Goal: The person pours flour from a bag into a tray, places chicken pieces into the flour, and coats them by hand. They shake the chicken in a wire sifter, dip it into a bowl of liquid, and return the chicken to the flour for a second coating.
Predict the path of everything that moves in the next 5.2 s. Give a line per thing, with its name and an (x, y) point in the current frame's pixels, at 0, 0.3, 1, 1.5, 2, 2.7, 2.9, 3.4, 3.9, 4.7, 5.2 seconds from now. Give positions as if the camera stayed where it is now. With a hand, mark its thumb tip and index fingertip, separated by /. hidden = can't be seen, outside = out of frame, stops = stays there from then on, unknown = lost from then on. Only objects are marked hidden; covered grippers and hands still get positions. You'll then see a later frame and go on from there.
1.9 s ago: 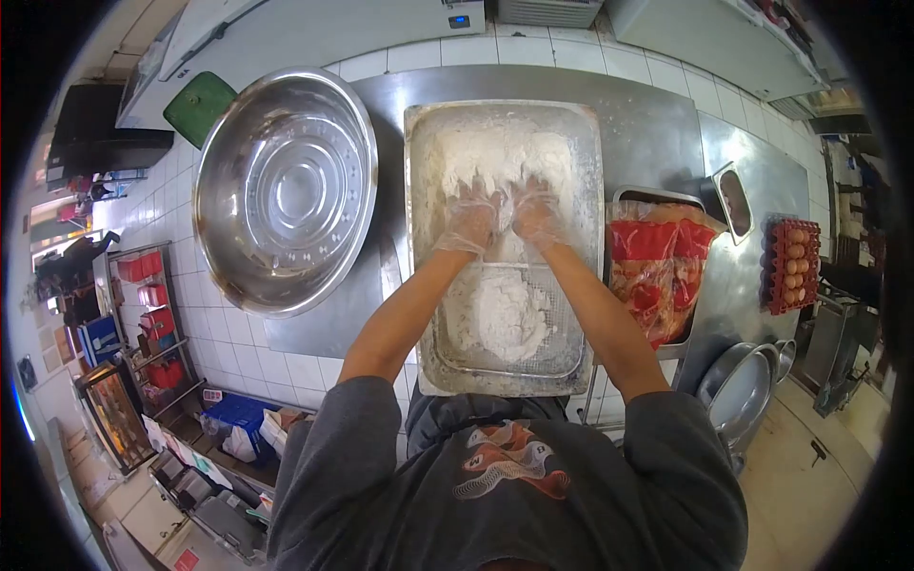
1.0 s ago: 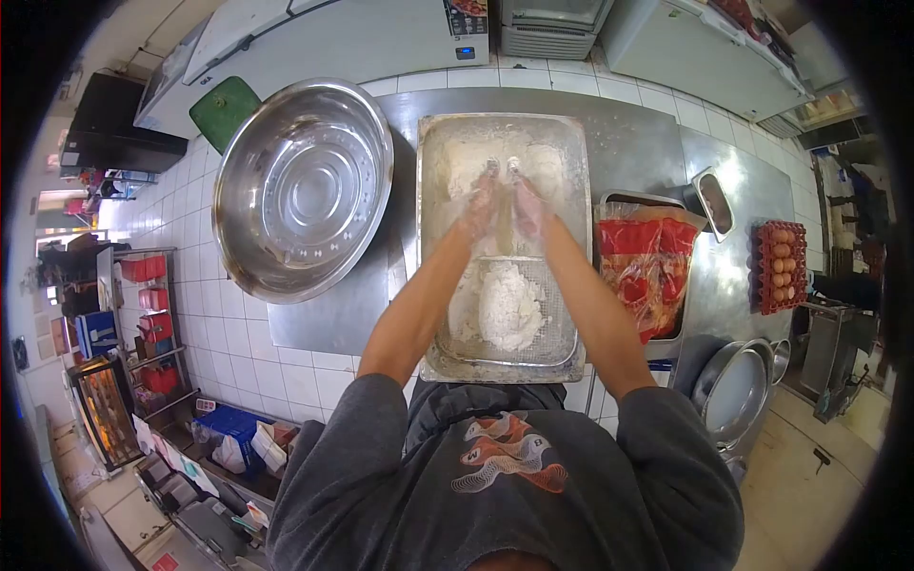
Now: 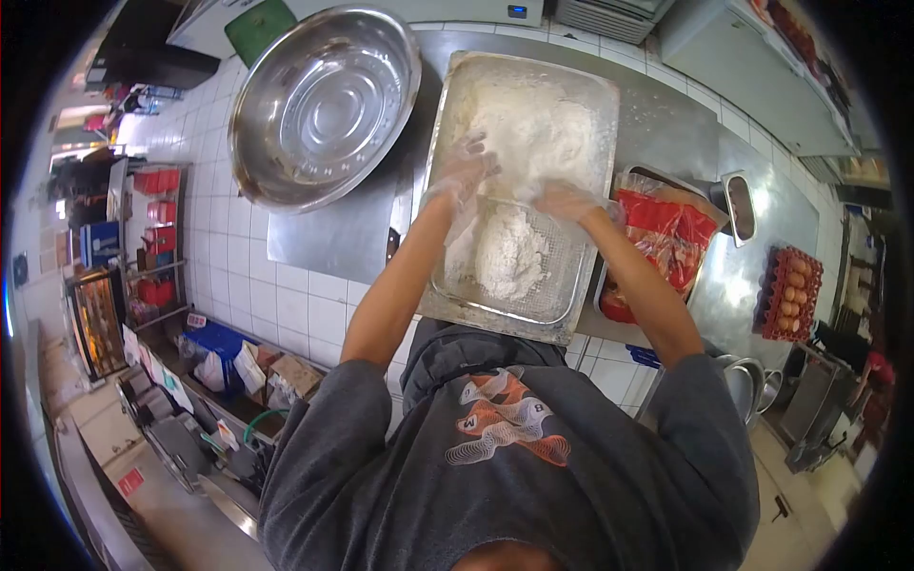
rectangular wire sifter basket: (517, 261) (515, 260) (519, 217) (516, 207) (514, 200) (514, 197) (516, 216) (507, 201) (515, 198) (513, 185) (515, 198)
batch of chicken pieces: (511, 254) (511, 253) (522, 205) (516, 224) (517, 214) (515, 216) (522, 217) (517, 197) (528, 192) (518, 182) (516, 214)
left hand: (491, 152)/(484, 140) (480, 179)/(478, 166) (470, 219)/(455, 196) (464, 205)/(455, 194) (462, 201)/(450, 191) (463, 200)/(453, 191) (463, 202)/(452, 192) (452, 196)/(445, 184) (462, 200)/(448, 181) (464, 194)/(452, 190) (457, 200)/(446, 193)
right hand: (528, 199)/(534, 191) (541, 216)/(540, 213) (568, 246)/(577, 235) (560, 253)/(566, 246) (556, 244)/(564, 242) (560, 245)/(571, 238) (567, 243)/(576, 239) (561, 244)/(575, 235) (576, 245)/(586, 226) (577, 231)/(587, 209) (566, 233)/(574, 227)

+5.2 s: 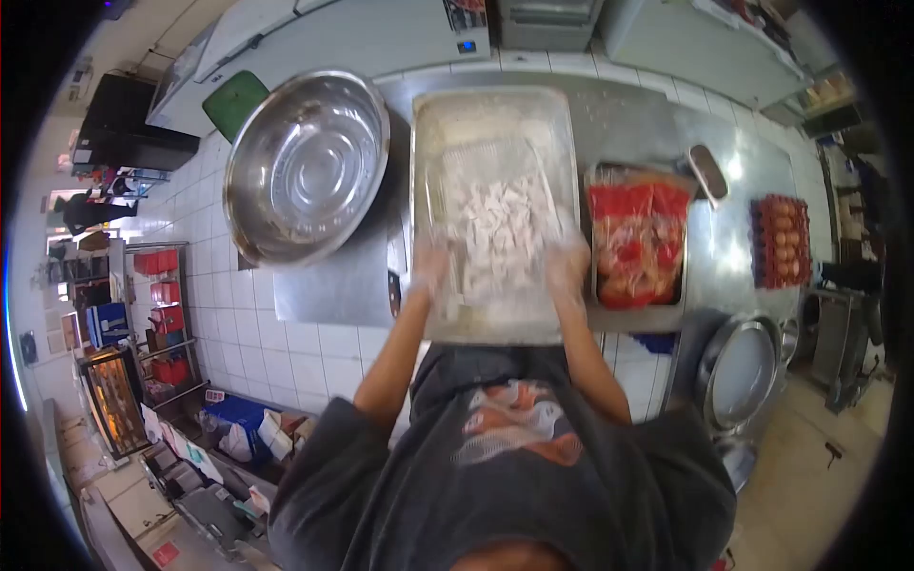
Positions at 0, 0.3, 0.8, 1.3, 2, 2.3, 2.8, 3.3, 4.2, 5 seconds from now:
rectangular wire sifter basket: (496, 217) (488, 224) (623, 282) (755, 424) (774, 418) (768, 409) (758, 404) (755, 400) (746, 416) (758, 421)
batch of chicken pieces: (500, 231) (486, 227) (610, 254) (743, 423) (742, 390) (738, 384) stops
left hand: (442, 228)/(432, 225) (442, 228)/(440, 225) (460, 238)/(474, 223) (517, 277)/(502, 264) (518, 278)/(505, 268) (522, 282)/(508, 272) (525, 283)/(514, 272) (526, 284)/(514, 274) (524, 282)/(510, 274) (551, 298)/(518, 264)
right hand: (548, 236)/(555, 230) (535, 253)/(550, 244) (655, 344)/(661, 330) (750, 456)/(757, 456) (769, 448)/(774, 446) (760, 442)/(768, 442) (754, 440)/(770, 434) (741, 446)/(761, 441) (743, 457)/(757, 454) (726, 461)/(734, 450)

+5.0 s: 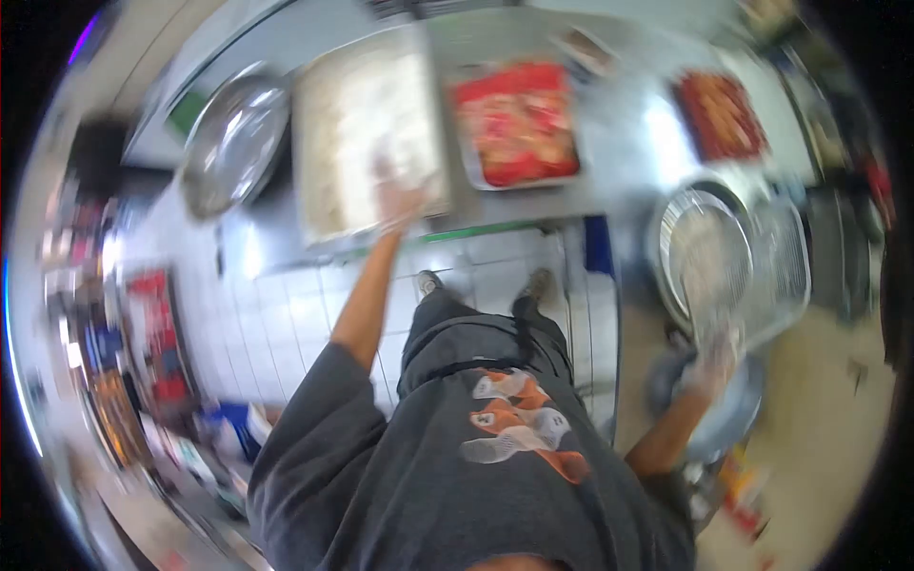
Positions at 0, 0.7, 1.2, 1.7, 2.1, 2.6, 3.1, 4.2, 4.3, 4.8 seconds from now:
rectangular wire sifter basket: (745, 276) (301, 329) (344, 302) (428, 292) (442, 275) (439, 279) (440, 276) (330, 272) (327, 265) (317, 335)
left hand: (429, 172)/(384, 145) (325, 353)/(327, 352) (340, 369)/(343, 369) (336, 258)/(341, 255) (316, 265)/(318, 266) (311, 259)/(315, 241) (339, 255)/(340, 243) (303, 362)/(304, 368) (302, 360)/(303, 365) (320, 383)/(327, 379)
right hand: (722, 338)/(729, 323) (303, 320)/(307, 316) (366, 294)/(366, 287) (455, 301)/(460, 292) (475, 279)/(481, 272) (468, 288)/(469, 282) (468, 283)/(470, 277) (351, 281)/(349, 283) (347, 275)/(346, 276) (330, 319)/(328, 315)

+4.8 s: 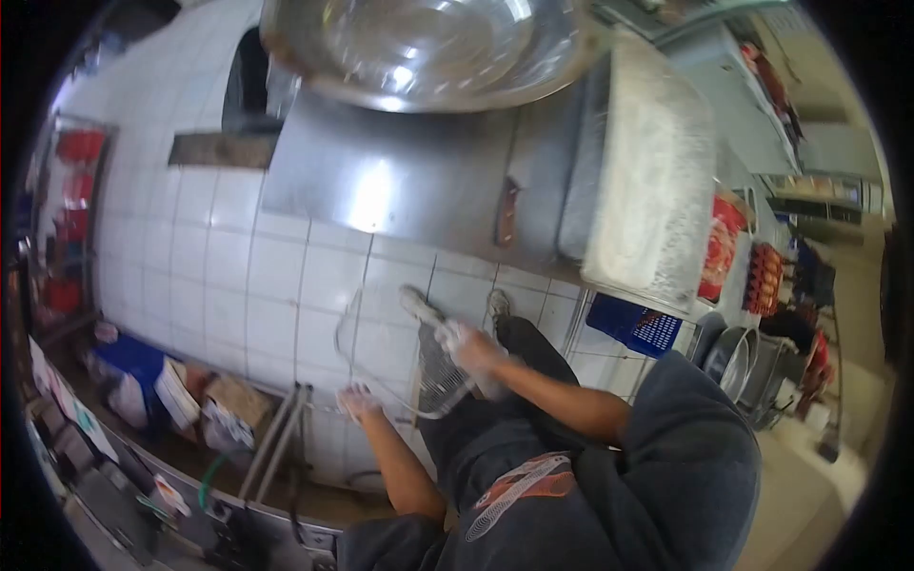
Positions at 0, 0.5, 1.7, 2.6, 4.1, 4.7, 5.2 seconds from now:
rectangular wire sifter basket: (407, 351) (772, 205) (669, 124) stops
batch of chicken pieces: hidden (745, 375) (745, 375) (735, 380) (744, 394) (748, 382) (751, 387)
round two-handled metal strainer: (735, 364) (735, 364) (735, 364) (735, 364) (741, 392) (743, 383) (746, 389)
left hand: (339, 393)/(342, 384) (390, 338)/(378, 333) (732, 229)/(736, 210) (728, 371)/(729, 367) (771, 361)/(767, 360) (764, 343)/(756, 336) (760, 350)/(756, 349)
right hand: (453, 340)/(442, 331) (791, 222)/(788, 193) (768, 327)/(773, 319) (733, 394)/(737, 388) (724, 428)/(722, 428) (734, 423)/(730, 424) (745, 420)/(741, 419)

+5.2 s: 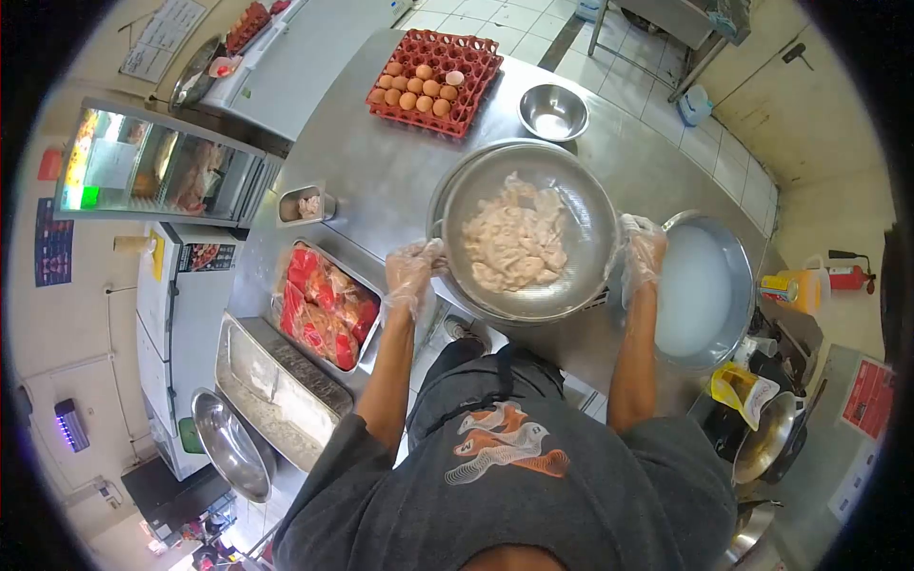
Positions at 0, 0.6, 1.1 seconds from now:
batch of chicken pieces: (514, 238) (536, 246) (531, 240)
round two-handled metal strainer: (530, 231) (505, 240) (510, 236)

